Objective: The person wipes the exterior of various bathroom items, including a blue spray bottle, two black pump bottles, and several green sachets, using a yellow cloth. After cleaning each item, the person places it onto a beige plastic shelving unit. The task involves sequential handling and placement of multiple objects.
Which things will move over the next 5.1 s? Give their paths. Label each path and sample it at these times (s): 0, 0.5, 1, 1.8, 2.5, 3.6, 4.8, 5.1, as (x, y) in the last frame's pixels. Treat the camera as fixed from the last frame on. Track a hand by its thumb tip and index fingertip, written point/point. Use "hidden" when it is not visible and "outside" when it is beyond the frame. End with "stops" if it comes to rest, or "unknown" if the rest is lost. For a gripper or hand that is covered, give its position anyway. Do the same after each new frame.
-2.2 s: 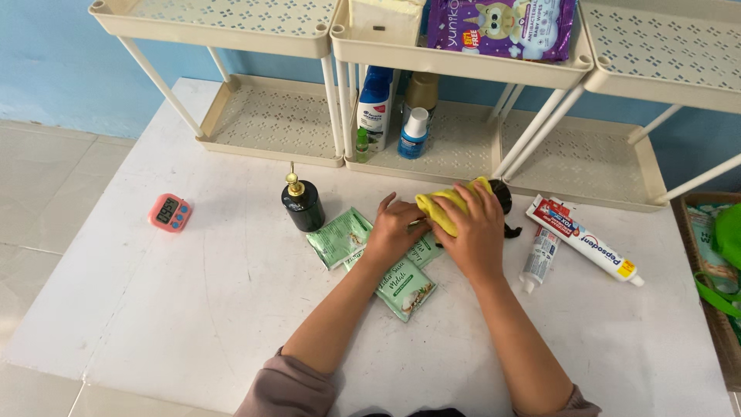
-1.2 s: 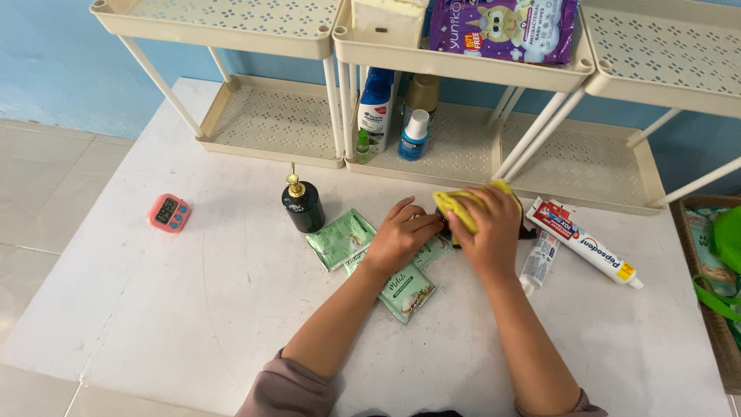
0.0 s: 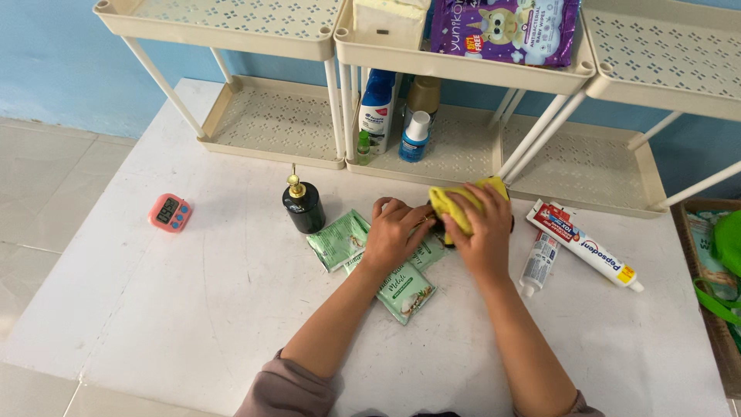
tall black pump bottle: (465, 218) (472, 205) (438, 208) (464, 195) (464, 130) (455, 113) stops
yellow cloth: (465, 203) (451, 205) (475, 217) stops
left hand: (432, 223)/(430, 208) (435, 236)/(427, 213) (433, 209)/(415, 201) (437, 225)/(426, 187) (416, 200)/(421, 176) stops
right hand: (446, 214)/(454, 194) (441, 219)/(447, 201) (439, 233)/(455, 186) (466, 209)/(492, 177) (460, 147)/(492, 115) (459, 119)/(484, 100) (484, 82)/(487, 78) (487, 83)/(488, 80)

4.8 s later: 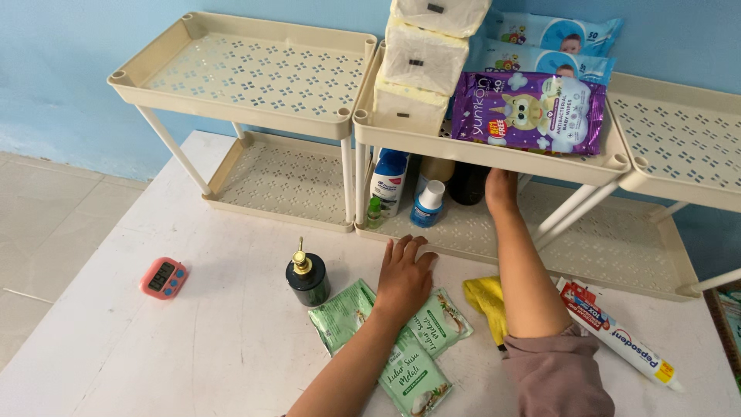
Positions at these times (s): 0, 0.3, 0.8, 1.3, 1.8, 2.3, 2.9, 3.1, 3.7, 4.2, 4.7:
short black pump bottle: (308, 279) (308, 279) (308, 279) (308, 279) (308, 279) (308, 279) (308, 279) (308, 279) (324, 270) (440, 295) (428, 302)
yellow cloth: (487, 306) (487, 306) (487, 306) (487, 306) (487, 306) (487, 306) (487, 306) (501, 309) (496, 303) (441, 342) (437, 344)
left hand: (426, 275)/(433, 256) (427, 275)/(434, 256) (426, 275)/(433, 256) (425, 276)/(433, 255) (425, 275)/(432, 256) (422, 277)/(432, 256) (421, 275)/(429, 254) (404, 280)/(409, 262) (349, 274)/(295, 258) (423, 294)/(431, 269) (405, 295)/(428, 276)
right hand: (503, 151)/(505, 145) (506, 153)/(506, 148) (511, 151)/(516, 145) (472, 169)/(493, 148) (461, 186)/(499, 160) (460, 191)/(500, 161) (465, 293)/(479, 266) (460, 312)/(479, 282) (484, 308)/(502, 276) (419, 365)/(433, 325) (417, 381)/(430, 323)

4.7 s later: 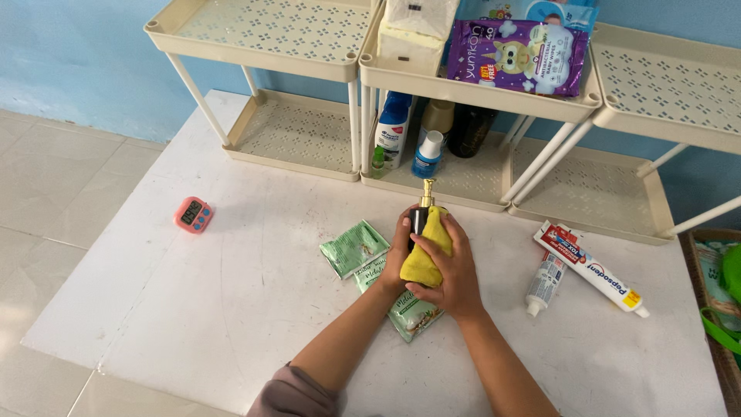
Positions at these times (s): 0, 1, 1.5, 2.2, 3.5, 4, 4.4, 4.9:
short black pump bottle: (424, 232) (430, 236) (440, 237) (436, 240) (436, 239) (437, 249) stops
yellow cloth: (427, 249) (427, 248) (443, 244) (459, 241) (438, 250) (456, 250) (463, 251) (457, 245)
left hand: (403, 219)/(423, 206) (416, 229)/(422, 214) (425, 229)/(434, 218) (416, 222)/(431, 214) (421, 225)/(428, 213) (423, 225)/(439, 220) stops
right hand: (410, 281)/(423, 236) (407, 271)/(423, 237) (426, 258)/(440, 234) (435, 250)/(452, 227) (422, 267)/(439, 238) (445, 265)/(460, 234) (452, 260)/(461, 231) (447, 257)/(454, 227)

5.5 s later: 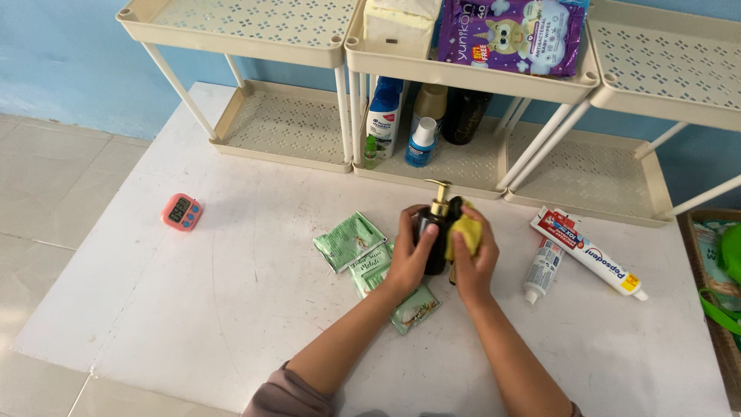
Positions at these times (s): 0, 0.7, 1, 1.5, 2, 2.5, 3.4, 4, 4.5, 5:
short black pump bottle: (432, 239) (429, 216) (445, 233) (432, 223) (426, 222) (432, 226) (434, 224) (430, 221) (424, 219) (444, 226)
yellow cloth: (464, 234) (461, 236) (479, 238) (469, 234) (442, 234) (437, 234) (449, 232) (439, 231) (439, 236) (476, 235)
left hand: (434, 225)/(426, 207) (440, 232)/(413, 193) (452, 255)/(448, 214) (437, 229)/(421, 196) (428, 222)/(418, 194) (415, 219)/(420, 196) (429, 223)/(425, 200) (419, 222)/(419, 196) (413, 215)/(419, 199) (427, 218)/(429, 199)
right hand: (453, 231)/(459, 210) (458, 238)/(479, 211) (463, 229)/(483, 211) (451, 235)/(479, 203) (427, 252)/(460, 212) (425, 250)/(429, 224) (438, 244)/(444, 217) (417, 256)/(421, 230) (430, 252)/(433, 228) (491, 224)/(488, 204)

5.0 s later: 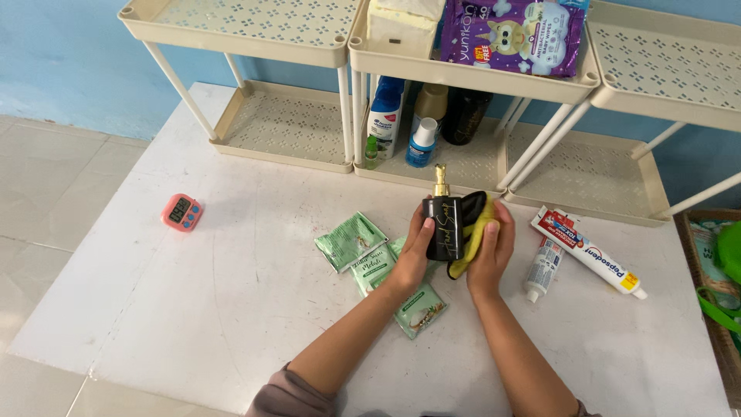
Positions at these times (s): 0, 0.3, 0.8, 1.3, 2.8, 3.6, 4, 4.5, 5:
short black pump bottle: (445, 227) (430, 221) (426, 220) (424, 219) (438, 225) (439, 229) (439, 227) (439, 217) (445, 224)
yellow cloth: (477, 235) (444, 231) (442, 232) (443, 232) (457, 238) (456, 235) (464, 239) (463, 248) (463, 248)
left hand: (428, 218)/(429, 200) (418, 217)/(423, 201) (417, 219)/(415, 202) (417, 218)/(415, 199) (433, 225)/(425, 198) (435, 226)/(431, 199) (432, 223)/(425, 194) (439, 232)/(429, 188) (442, 234)/(436, 194)
right hand: (491, 225)/(488, 204) (427, 265)/(432, 226) (420, 270)/(431, 224) (418, 263)/(432, 224) (457, 238)/(460, 208) (457, 234)/(462, 201) (461, 220)/(461, 205) (438, 230)/(464, 192) (488, 193)/(483, 171)

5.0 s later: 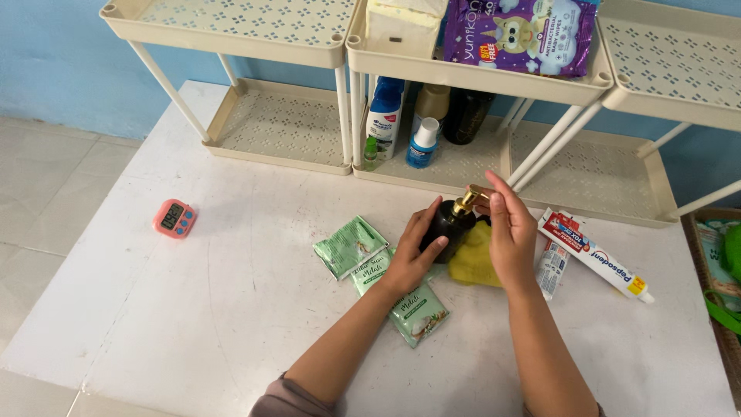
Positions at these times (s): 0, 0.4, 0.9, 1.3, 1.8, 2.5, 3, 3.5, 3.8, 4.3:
short black pump bottle: (448, 228) (440, 224) (435, 220) (443, 221) (454, 205) (458, 132) stops
yellow cloth: (476, 257) (477, 256) (478, 226) (471, 235) (472, 251) (472, 251) (472, 251) (469, 244) (470, 236) (493, 221)
green sachet: (426, 273) (426, 273) (426, 273) (426, 273) (426, 273) (426, 273) (426, 273) (426, 273) (431, 245) (429, 234)
left hand: (445, 239)/(439, 197) (433, 228)/(426, 193) (428, 221)/(419, 192) (433, 222)/(428, 190) (441, 216)/(435, 177) (416, 207)/(412, 177) (416, 207)/(415, 184) (439, 267)/(423, 225) (434, 269)/(431, 216) (413, 252)/(405, 213)
right hand: (494, 198)/(487, 174) (465, 225)/(474, 200) (478, 220)/(494, 191) (466, 219)/(481, 195) (450, 213)/(473, 175) (447, 132)/(477, 105) (446, 144)/(487, 114) (455, 238)/(469, 209) (475, 230)/(481, 208) (502, 218)/(515, 196)

